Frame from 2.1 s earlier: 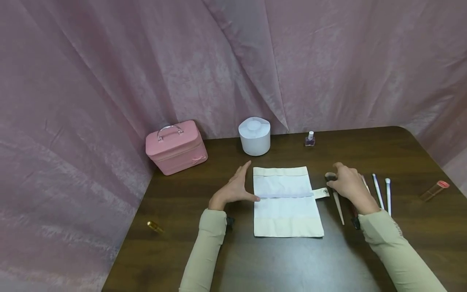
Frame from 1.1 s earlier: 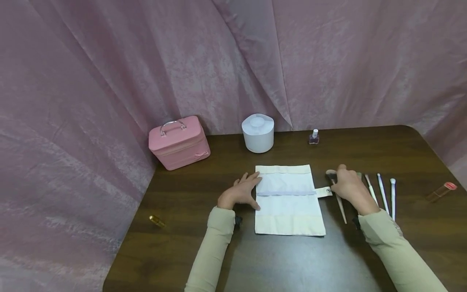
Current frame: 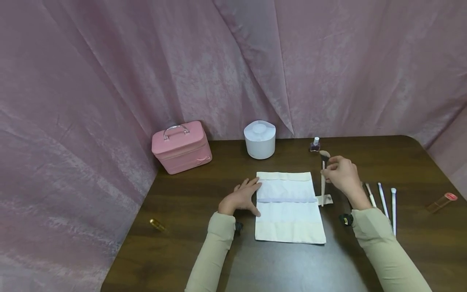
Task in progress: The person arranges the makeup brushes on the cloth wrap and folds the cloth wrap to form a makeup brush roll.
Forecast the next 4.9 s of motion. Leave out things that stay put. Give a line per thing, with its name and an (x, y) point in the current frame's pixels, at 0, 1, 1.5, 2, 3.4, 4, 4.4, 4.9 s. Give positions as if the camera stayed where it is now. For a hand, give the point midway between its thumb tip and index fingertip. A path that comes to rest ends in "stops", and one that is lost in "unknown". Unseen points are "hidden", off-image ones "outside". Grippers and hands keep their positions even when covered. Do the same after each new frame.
cream-handled fluffy makeup brush: (323, 178) (287, 168) (275, 171) (269, 176) (264, 193) (264, 198) (264, 201) (264, 203)
right hand: (323, 165) (289, 159) (277, 161) (271, 165) (261, 179) (261, 185) (261, 189) (264, 193)

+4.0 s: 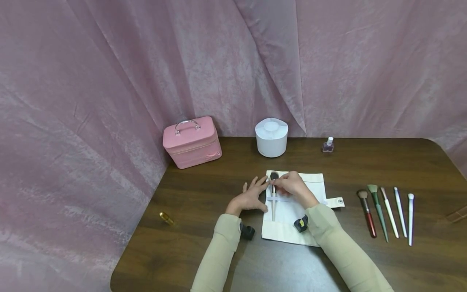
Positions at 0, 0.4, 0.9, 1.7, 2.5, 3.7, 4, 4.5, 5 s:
red-handled makeup brush: (368, 213) (368, 213) (368, 213) (368, 213) (368, 213) (368, 213) (369, 219) (369, 218) (357, 207)
right hand: (271, 184) (271, 188) (274, 192) (277, 183) (301, 181) (357, 189) (362, 199) (361, 202) (351, 194)

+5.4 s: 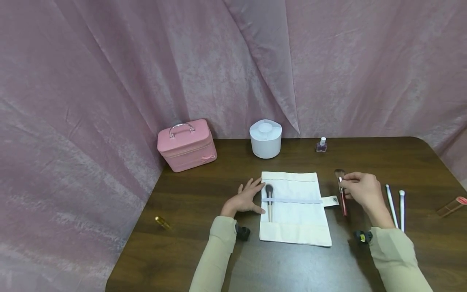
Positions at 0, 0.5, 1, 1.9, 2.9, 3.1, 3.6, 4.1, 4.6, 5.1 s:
red-handled makeup brush: (342, 193) (331, 181) (318, 175) (297, 176) (287, 185) (286, 186) (283, 191) (282, 194) (282, 198) (281, 201)
right hand: (338, 180) (332, 169) (319, 165) (299, 170) (288, 175) (285, 177) (280, 182) (279, 184) (278, 187) (279, 191)

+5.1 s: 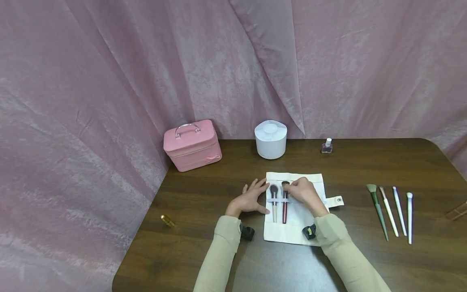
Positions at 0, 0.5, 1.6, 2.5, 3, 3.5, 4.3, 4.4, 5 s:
green makeup brush: (378, 210) (378, 210) (378, 210) hidden hidden (379, 213) (374, 206) (372, 203) (361, 185)
right hand: (284, 191) (284, 192) (290, 185) (337, 179) (361, 186) (372, 195) (368, 193) (366, 190) (359, 173)

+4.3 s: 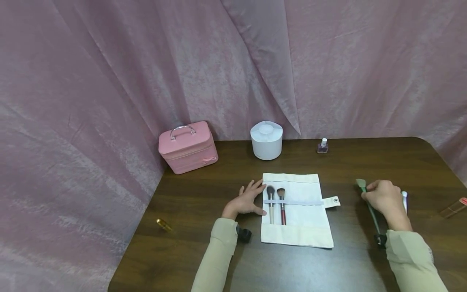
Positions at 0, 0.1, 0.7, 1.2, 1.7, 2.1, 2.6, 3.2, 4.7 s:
green makeup brush: (369, 205) (367, 203) (356, 185) (343, 175) (327, 167) (316, 170) (308, 175) (301, 183) (292, 202)
right hand: (363, 192) (361, 189) (354, 173) (345, 165) (330, 160) (317, 163) (309, 168) (301, 172) (288, 189)

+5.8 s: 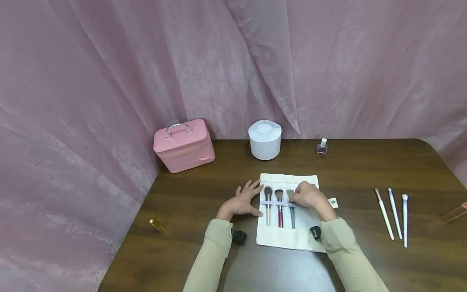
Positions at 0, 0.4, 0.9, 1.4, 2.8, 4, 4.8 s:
slim cream makeup brush: (384, 214) (384, 214) (384, 214) (384, 214) (381, 209) (345, 181) (307, 177)
right hand: (292, 199) (298, 185) (329, 171) (377, 173) (374, 196) (343, 165) (310, 163)

